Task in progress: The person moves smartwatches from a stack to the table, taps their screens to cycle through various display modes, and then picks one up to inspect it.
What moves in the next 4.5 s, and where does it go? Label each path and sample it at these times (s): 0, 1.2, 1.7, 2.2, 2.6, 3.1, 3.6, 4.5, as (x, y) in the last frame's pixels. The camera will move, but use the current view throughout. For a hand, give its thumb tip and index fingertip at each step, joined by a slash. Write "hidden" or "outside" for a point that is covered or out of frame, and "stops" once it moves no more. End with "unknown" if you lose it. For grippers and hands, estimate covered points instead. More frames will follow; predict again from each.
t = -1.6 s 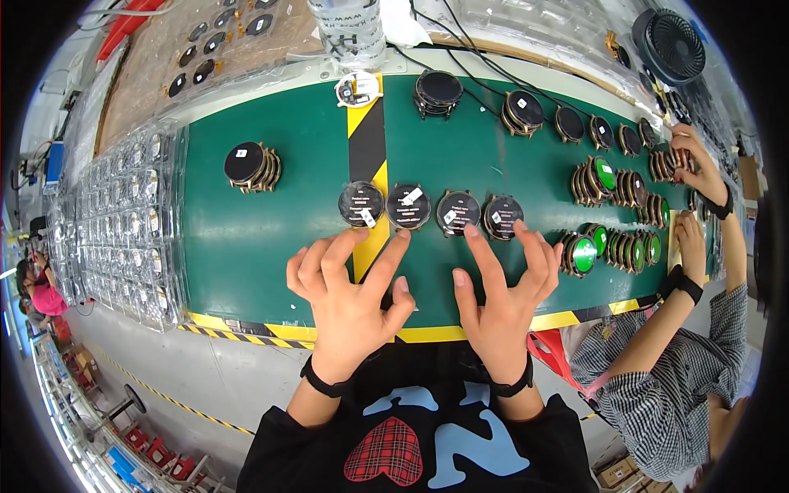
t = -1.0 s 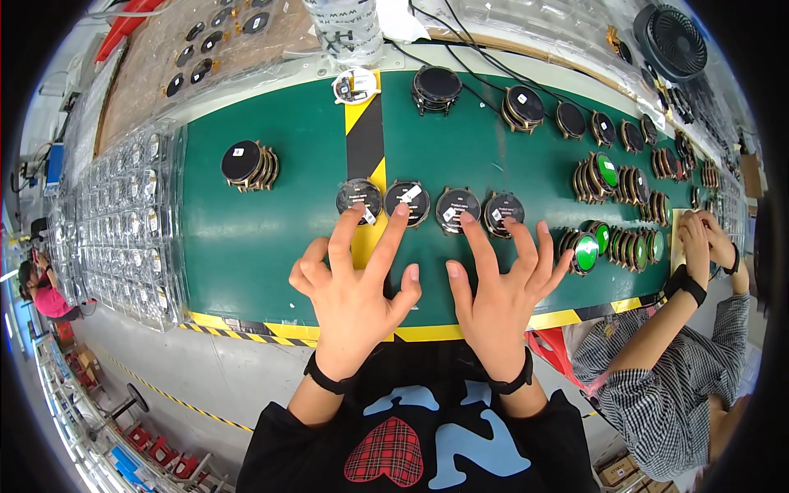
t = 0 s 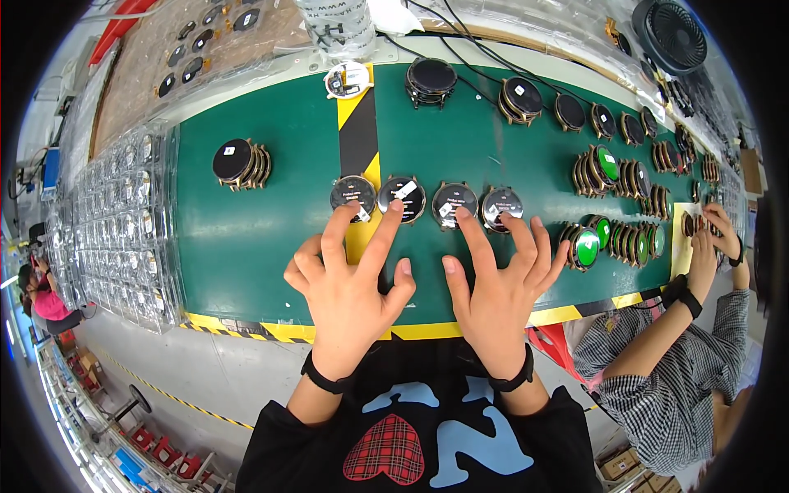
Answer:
left hand: (395, 261)/(395, 210) (379, 260)/(360, 206) (409, 260)/(407, 210) unknown

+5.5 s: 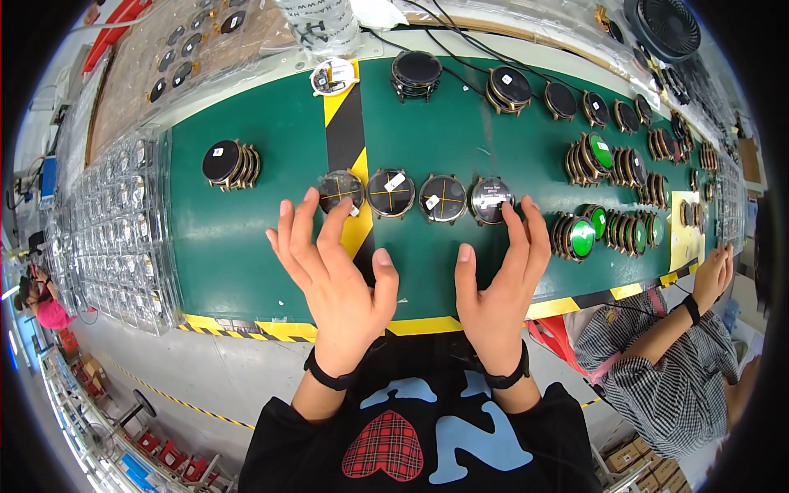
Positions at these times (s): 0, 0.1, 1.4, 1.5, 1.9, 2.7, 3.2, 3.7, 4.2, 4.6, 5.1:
left hand: (377, 254)/(344, 202) (374, 254)/(338, 203) (371, 251)/(349, 202) (368, 250)/(343, 202) (372, 247)/(358, 198) (380, 248)/(344, 194) (376, 246)/(334, 195) (389, 250)/(362, 198) (373, 244)/(333, 195) (387, 250)/(347, 204) (388, 251)/(374, 202)
right hand: (469, 251)/(510, 206) (469, 251)/(508, 206) (468, 250)/(507, 209) (466, 251)/(501, 210) (456, 254)/(473, 209) (470, 250)/(510, 207) (453, 256)/(466, 211) (454, 256)/(476, 209) (452, 250)/(484, 200) (455, 258)/(477, 211) (466, 250)/(506, 208)

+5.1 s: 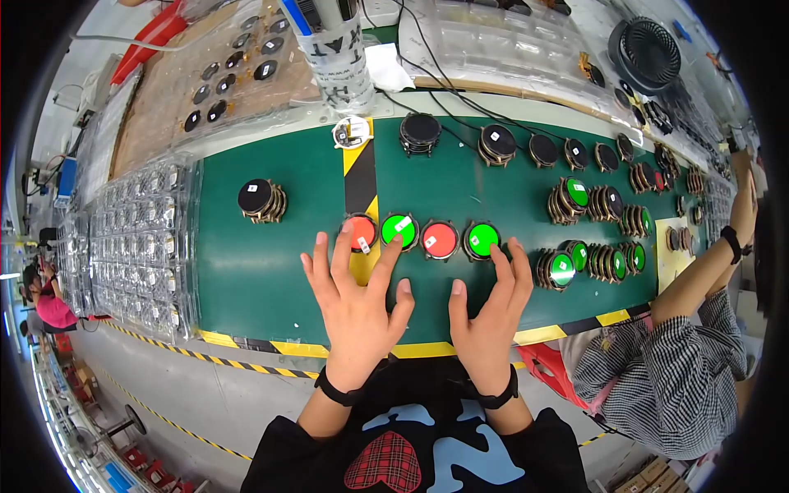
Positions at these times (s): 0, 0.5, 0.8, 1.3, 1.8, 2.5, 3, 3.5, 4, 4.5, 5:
left hand: (394, 285)/(384, 241) (386, 281)/(360, 239) (392, 282)/(371, 237) (392, 281)/(362, 234) (389, 284)/(356, 236) (410, 284)/(407, 240) (390, 279)/(353, 233) (388, 269)/(361, 223) (390, 272)/(369, 225) unknown
right hand: (463, 285)/(497, 247) (451, 289)/(471, 245) (459, 287)/(491, 247) (452, 290)/(470, 245) (458, 288)/(495, 243) (459, 287)/(491, 245) (461, 285)/(501, 242) (440, 273)/(457, 227) (440, 271)/(454, 230) (431, 277)/(434, 241) (446, 273)/(456, 240)

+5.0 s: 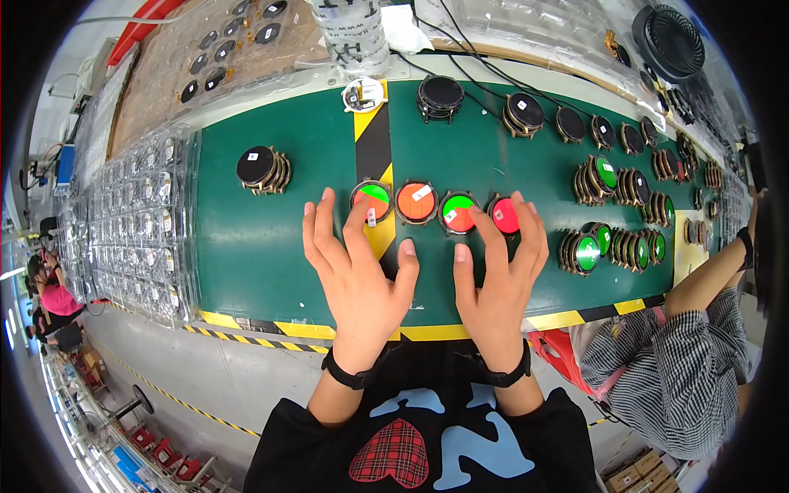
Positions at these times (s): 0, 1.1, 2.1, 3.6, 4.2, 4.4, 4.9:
right hand: (464, 250)/(476, 215) (456, 255)/(455, 224) (477, 254)/(486, 220) (490, 249)/(525, 208) (495, 253)/(516, 218) (500, 252)/(522, 218) (500, 256)/(507, 226)

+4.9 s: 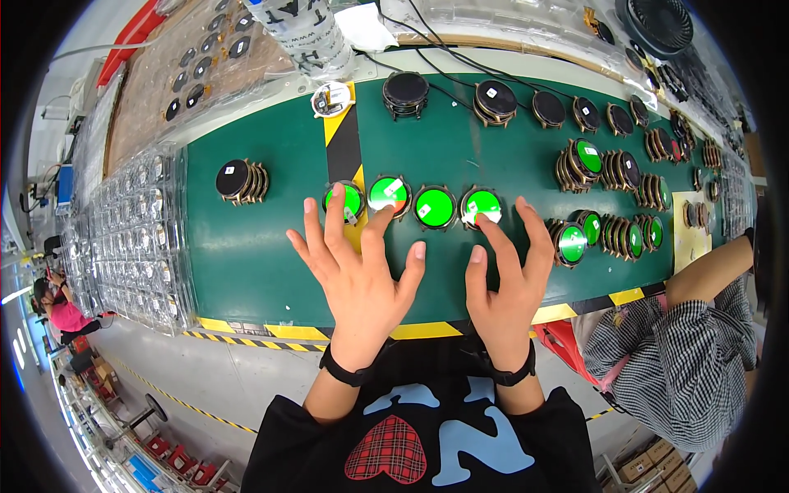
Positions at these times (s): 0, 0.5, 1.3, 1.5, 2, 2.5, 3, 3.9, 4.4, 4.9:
round smartwatch with white sticker: (481, 207) (481, 207) (475, 206) (451, 210) (447, 196) (409, 197) (356, 191) (299, 147) stops
round smartwatch with white sticker: (434, 207) (434, 207) (434, 207) (434, 207) (433, 199) (398, 199) (351, 202) (301, 158) stops
round smartwatch with long white sticker: (390, 197) (390, 197) (390, 197) (390, 197) (390, 197) (385, 202) (338, 208) (303, 166) stops
round smartwatch with long white sticker: (344, 201) (344, 201) (344, 201) (344, 201) (344, 201) (344, 201) (338, 213) (305, 174) stops
left hand: (410, 244)/(382, 207) (412, 246)/(383, 204) (307, 285)/(254, 254) (308, 285)/(256, 254) (317, 289)/(265, 255) (323, 291)/(271, 257) (329, 288)/(275, 254) (323, 284)/(255, 256) (293, 280)/(238, 258) (296, 277)/(243, 251)
right hand: (481, 251)/(485, 219) (488, 250)/(505, 215) (478, 234)/(464, 183) (460, 233)/(437, 191) (446, 218)/(423, 177) (415, 210)/(392, 180) (373, 219)/(347, 190) (421, 112)/(385, 30) (466, 106)/(476, 94) (438, 166)/(448, 153)

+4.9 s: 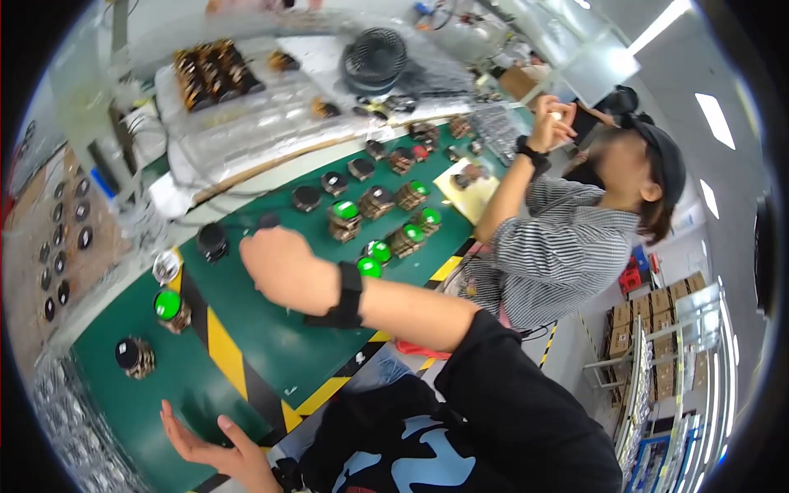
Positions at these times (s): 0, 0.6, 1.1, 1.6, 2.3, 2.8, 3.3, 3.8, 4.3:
gold-cased smartwatch with dark face: (280, 263) (280, 263) (280, 263) (280, 263) (280, 263) (280, 263) (280, 263) (280, 263) (307, 309)
gold-cased smartwatch with dark face: (268, 223) (279, 208) (283, 212) (283, 211) (284, 209) (283, 210) (283, 209) (277, 213) (277, 213)
right hand: (261, 277)/(264, 265) (276, 229)/(280, 200) (295, 190)/(287, 179) (302, 220)/(266, 200) (300, 223)/(266, 198) (302, 218)/(266, 194) (301, 209)/(268, 189) (282, 280)/(270, 251) (316, 335)/(289, 310)

